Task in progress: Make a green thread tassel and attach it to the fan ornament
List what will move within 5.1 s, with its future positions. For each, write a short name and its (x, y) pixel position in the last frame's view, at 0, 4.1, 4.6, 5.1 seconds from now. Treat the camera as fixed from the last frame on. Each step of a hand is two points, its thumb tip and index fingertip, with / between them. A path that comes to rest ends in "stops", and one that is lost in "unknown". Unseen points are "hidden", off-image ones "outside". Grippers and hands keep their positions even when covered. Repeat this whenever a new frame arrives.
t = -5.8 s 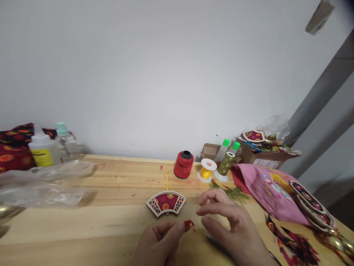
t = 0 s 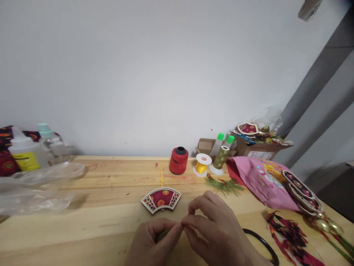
green thread tassel with red fabric tip: (181, 225) (181, 226) (183, 228) (178, 218)
right hand: (190, 220)/(185, 226) (187, 216)/(189, 225) (194, 222)/(192, 232) (185, 222)/(180, 217)

